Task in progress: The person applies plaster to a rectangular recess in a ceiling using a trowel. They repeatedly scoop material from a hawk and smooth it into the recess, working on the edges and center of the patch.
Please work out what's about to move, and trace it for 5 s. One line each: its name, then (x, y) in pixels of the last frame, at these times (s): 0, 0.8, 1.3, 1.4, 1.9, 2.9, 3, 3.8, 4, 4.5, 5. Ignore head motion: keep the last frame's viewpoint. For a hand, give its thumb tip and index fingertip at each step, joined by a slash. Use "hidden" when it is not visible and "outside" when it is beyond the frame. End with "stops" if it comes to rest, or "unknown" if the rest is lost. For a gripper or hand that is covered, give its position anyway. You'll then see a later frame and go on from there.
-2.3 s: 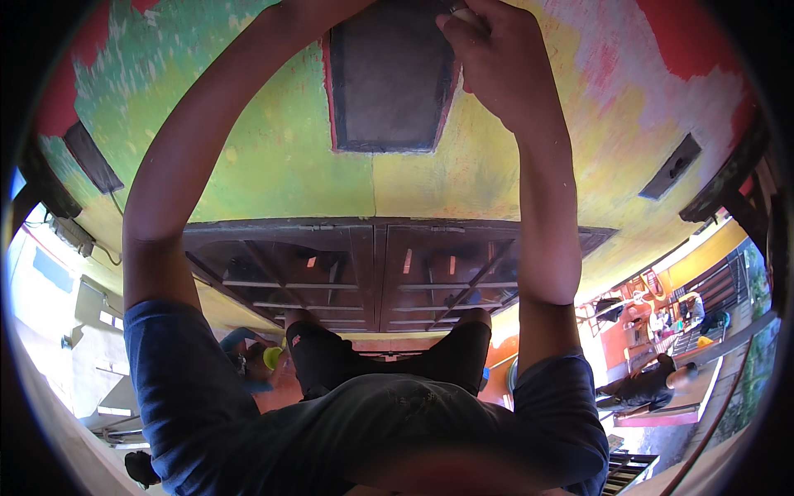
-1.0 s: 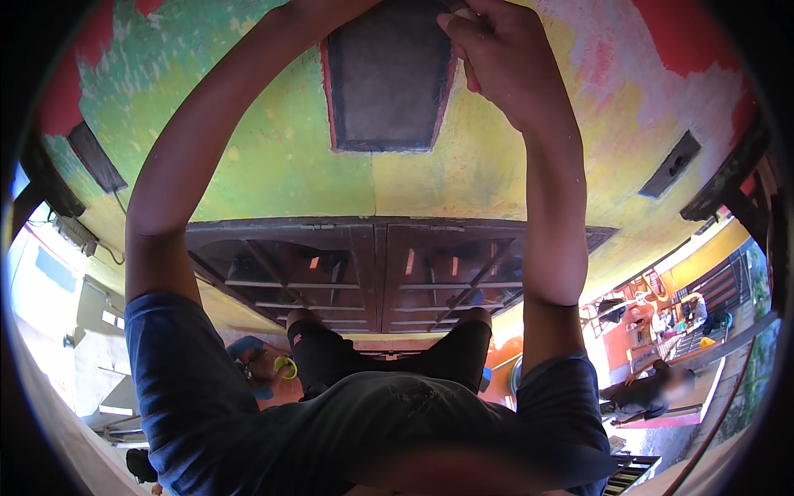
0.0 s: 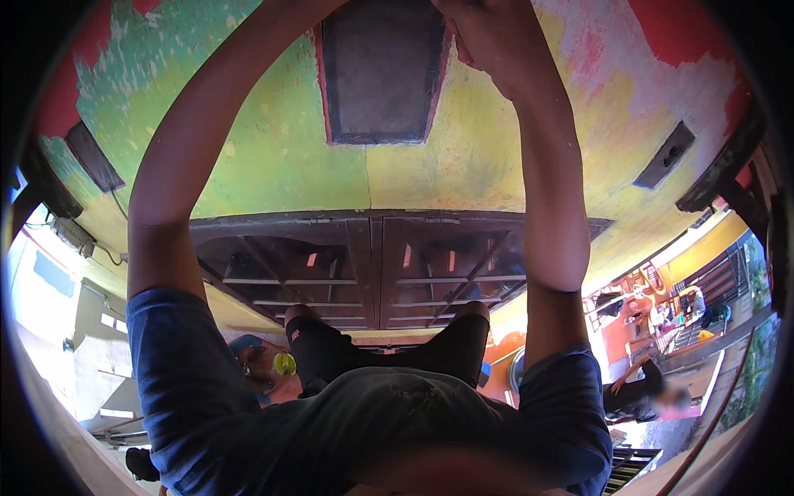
metal putty knife with pale handle: hidden (443, 6) (466, 238) (461, 278) (416, 299) (405, 3) (404, 0) (403, 23) (401, 27) (401, 22) (407, 18)
left hand: outside outside (365, 271)/(369, 265) (376, 302)/(379, 297) (418, 306)/(439, 310) outside outside outside stops
right hand: (438, 9)/outside (432, 8)/outside (469, 275)/(481, 244) (458, 309)/(465, 293) (416, 307)/(424, 308) (408, 28)/outside (407, 18)/outside outside outside outside/(387, 7) outside/(390, 1)

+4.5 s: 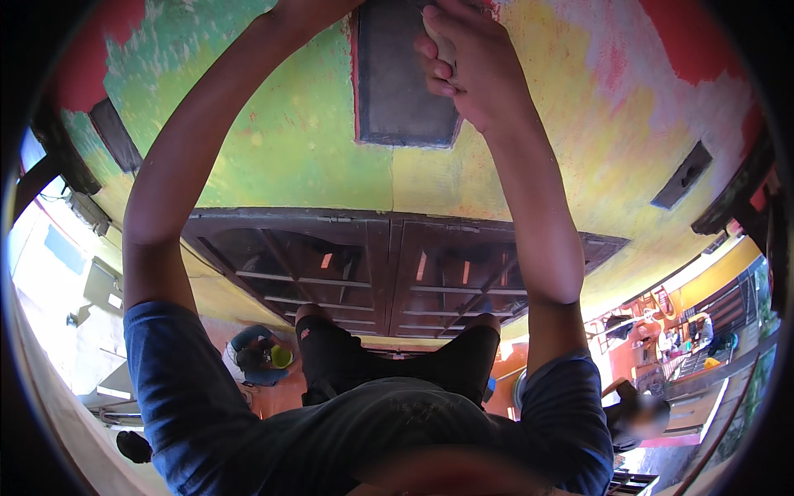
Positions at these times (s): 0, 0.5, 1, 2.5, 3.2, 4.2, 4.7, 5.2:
metal putty knife with pale handle: (437, 27) (442, 23) (442, 24) (454, 24) (453, 24) (452, 21) (454, 31) (450, 36)
right hand: (424, 3)/(424, 11) (431, 3)/(427, 6) (438, 9)/(434, 12) (438, 2)/(440, 7) (440, 8)/(443, 12) (442, 4)/(445, 9) (445, 1)/(451, 10) (450, 11)/(451, 8)

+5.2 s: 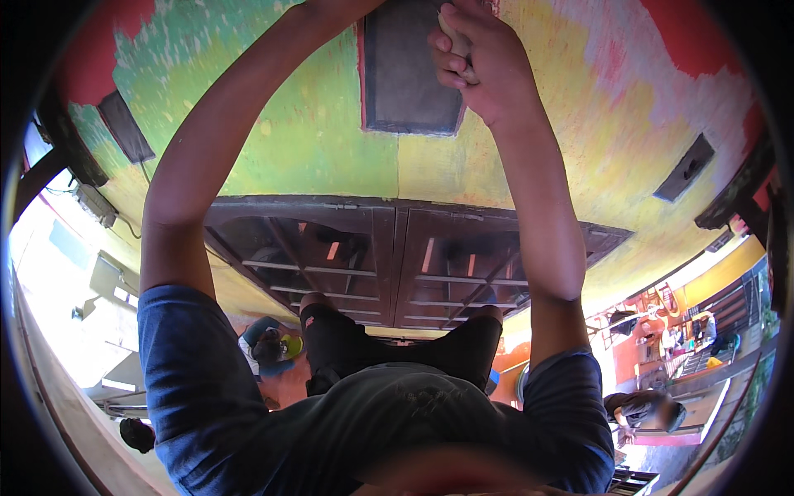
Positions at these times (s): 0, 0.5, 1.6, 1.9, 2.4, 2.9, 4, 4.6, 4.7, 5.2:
metal putty knife with pale handle: (452, 27) (467, 42) (485, 271) (466, 266) (495, 184) (475, 30) (464, 11) (462, 5) stops
left hand: outside outside (439, 298)/(451, 302) (446, 306)/(457, 301) (416, 224)/(428, 194) (424, 7)/outside outside outside outside outside
right hand: (452, 3)/(452, 1) outside (467, 291)/(474, 286) (462, 290)/(467, 284) (493, 226)/(503, 200) (482, 57)/(487, 21) (466, 17)/(466, 6) (457, 12)/(458, 10) (460, 5)/(462, 3) (464, 5)/outside

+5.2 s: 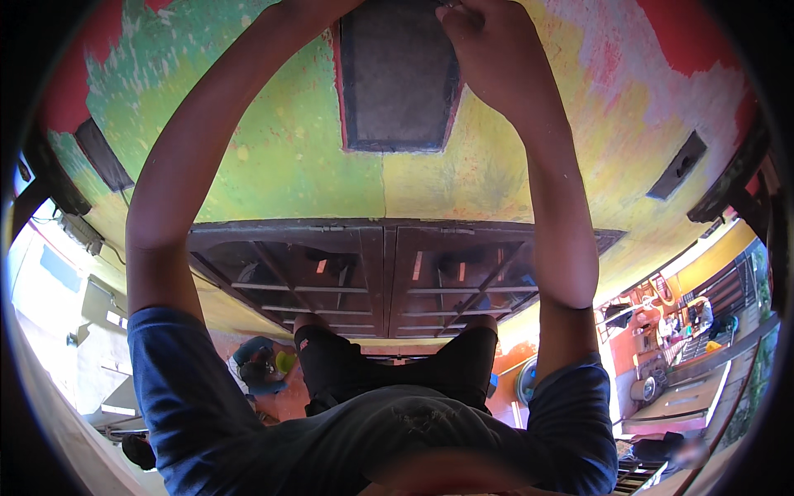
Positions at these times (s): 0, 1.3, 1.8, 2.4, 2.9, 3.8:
metal putty knife with pale handle: (452, 5) (462, 12) (455, 9) (468, 14) (483, 9) (467, 266)
left hand: outside outside outside outside outside (432, 291)/(441, 289)
right hand: (452, 10)/outside (465, 17)/(462, 3) (454, 7)/(455, 9) (467, 13)/(467, 6) (476, 9)/(468, 4) (454, 299)/(464, 293)

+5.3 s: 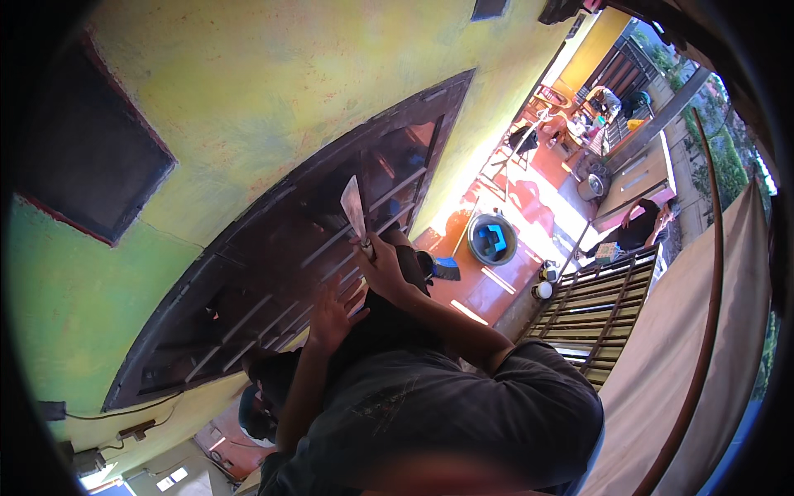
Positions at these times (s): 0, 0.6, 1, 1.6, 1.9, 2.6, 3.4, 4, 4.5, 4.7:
metal putty knife with pale handle: (356, 216) (322, 144) outside outside outside (149, 9) outside outside hidden hidden
left hand: (322, 284)/(350, 274) (241, 317)/(266, 282) (210, 309)/(216, 281) (240, 318)/(245, 301) (242, 315)/(248, 299) (249, 320)/(255, 306) (251, 309)/(256, 296) (151, 284)/(136, 269) unknown
right hand: (356, 256)/(358, 254) (338, 177)/(337, 174) (255, 44)/(258, 42) outside outside/(195, 0) (159, 34)/(145, 37) outside outside outside outside

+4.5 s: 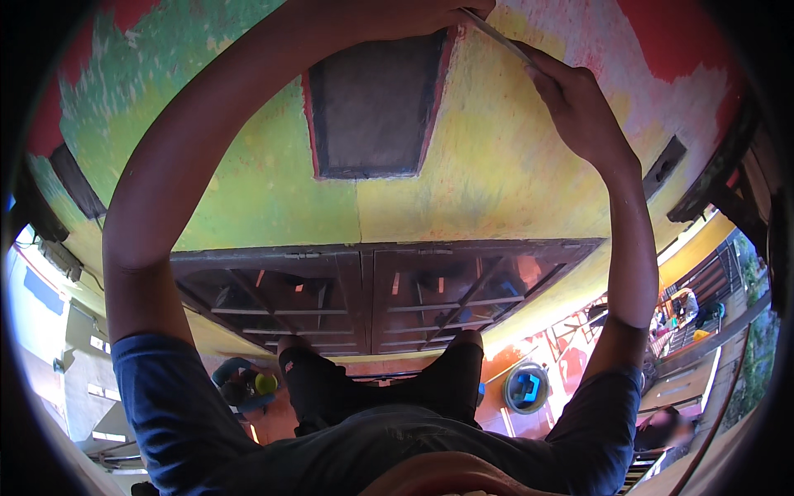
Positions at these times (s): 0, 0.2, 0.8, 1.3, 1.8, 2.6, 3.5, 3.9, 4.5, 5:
metal putty knife with pale handle: (502, 40) (500, 38) (476, 23) outside outside (375, 188) (413, 311) (487, 305) (447, 239) (512, 85)
left hand: (465, 28)/(468, 18) (460, 26)/(457, 18) (419, 0)/outside outside outside (244, 194)/(241, 162) (403, 335)/(412, 330) (400, 322)/(420, 325) (375, 302)/(384, 284) (435, 108)/(443, 67)
right hand: (531, 72)/(514, 45) (530, 70)/(514, 45) (495, 42)/(478, 19) (444, 16)/(435, 3) (422, 6)/outside (411, 224)/(392, 196) (418, 331)/(425, 305) (467, 326)/(476, 308) (453, 274)/(445, 245) (519, 120)/(500, 93)

